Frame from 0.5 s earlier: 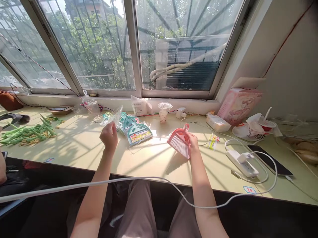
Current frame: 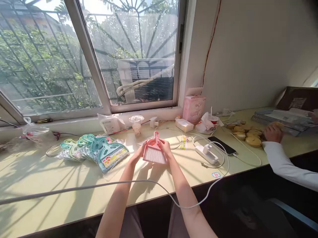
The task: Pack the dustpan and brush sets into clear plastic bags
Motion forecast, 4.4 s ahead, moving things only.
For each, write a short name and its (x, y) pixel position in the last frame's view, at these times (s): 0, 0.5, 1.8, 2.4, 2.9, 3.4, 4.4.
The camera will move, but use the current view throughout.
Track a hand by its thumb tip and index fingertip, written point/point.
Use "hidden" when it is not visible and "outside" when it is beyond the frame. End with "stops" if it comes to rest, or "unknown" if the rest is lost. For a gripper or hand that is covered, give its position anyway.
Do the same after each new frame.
pink dustpan and brush set: (155, 150) (151, 148) (147, 143) (144, 140) (152, 139) (165, 134) (165, 135)
yellow printed label card: (183, 141) (183, 140) hidden (148, 145) (155, 143) (169, 138) (169, 140)
clear plastic bag: (131, 142) (131, 142) (131, 142) (131, 142) (131, 142) (137, 148) hidden
left hand: (148, 138)/(153, 143) (147, 149)/(148, 145) (147, 151)/(146, 142) (147, 150)/(144, 140) (145, 142)/(149, 140) (146, 151)/(146, 148) unknown
right hand: (156, 138)/(156, 141) (174, 141)/(174, 139) unknown

